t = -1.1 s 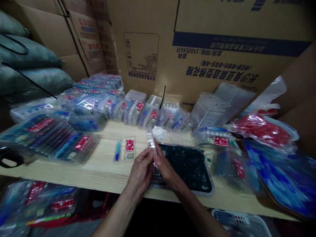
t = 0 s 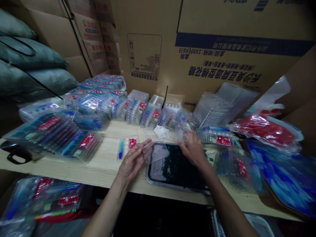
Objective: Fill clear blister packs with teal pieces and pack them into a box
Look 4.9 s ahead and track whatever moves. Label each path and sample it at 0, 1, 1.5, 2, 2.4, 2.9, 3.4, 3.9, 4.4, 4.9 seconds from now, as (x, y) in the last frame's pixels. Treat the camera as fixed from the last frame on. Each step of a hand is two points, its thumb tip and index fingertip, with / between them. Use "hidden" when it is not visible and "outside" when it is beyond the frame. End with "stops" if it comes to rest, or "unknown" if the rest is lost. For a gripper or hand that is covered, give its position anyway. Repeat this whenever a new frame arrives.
clear blister tray: (152, 152) (136, 161) (135, 164) (135, 164) (135, 164) (135, 164) (137, 156) stops
stack of clear blister trays: (184, 130) (192, 142) stops
small teal piece: hidden hidden hidden hidden hidden hidden (157, 151) (155, 153) (153, 154) (140, 149)
left hand: (144, 149)/(145, 148) (141, 167)/(144, 165) (162, 150)/(161, 148) (137, 151)/(138, 149) (142, 152)/(145, 151) (146, 152)/(150, 153) (138, 146)/(141, 145) (155, 151)/(152, 150) (154, 152)/(151, 150) (136, 147)/(140, 148)
right hand: (180, 141)/(185, 131) (170, 157)/(167, 157) (165, 154)/(163, 154) (170, 156)/(167, 155) (167, 156)/(163, 154) (165, 156)/(160, 152) (160, 151)/(156, 151) (158, 156)/(154, 151) (158, 160)/(151, 153) (168, 158)/(161, 155)

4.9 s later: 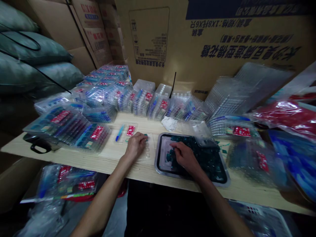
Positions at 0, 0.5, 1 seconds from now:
left hand: (143, 138)/(147, 139) (147, 140)/(151, 140) (163, 149)/(167, 148)
right hand: (177, 149)/(169, 146) (170, 158)/(167, 152) (180, 144)/(174, 141)

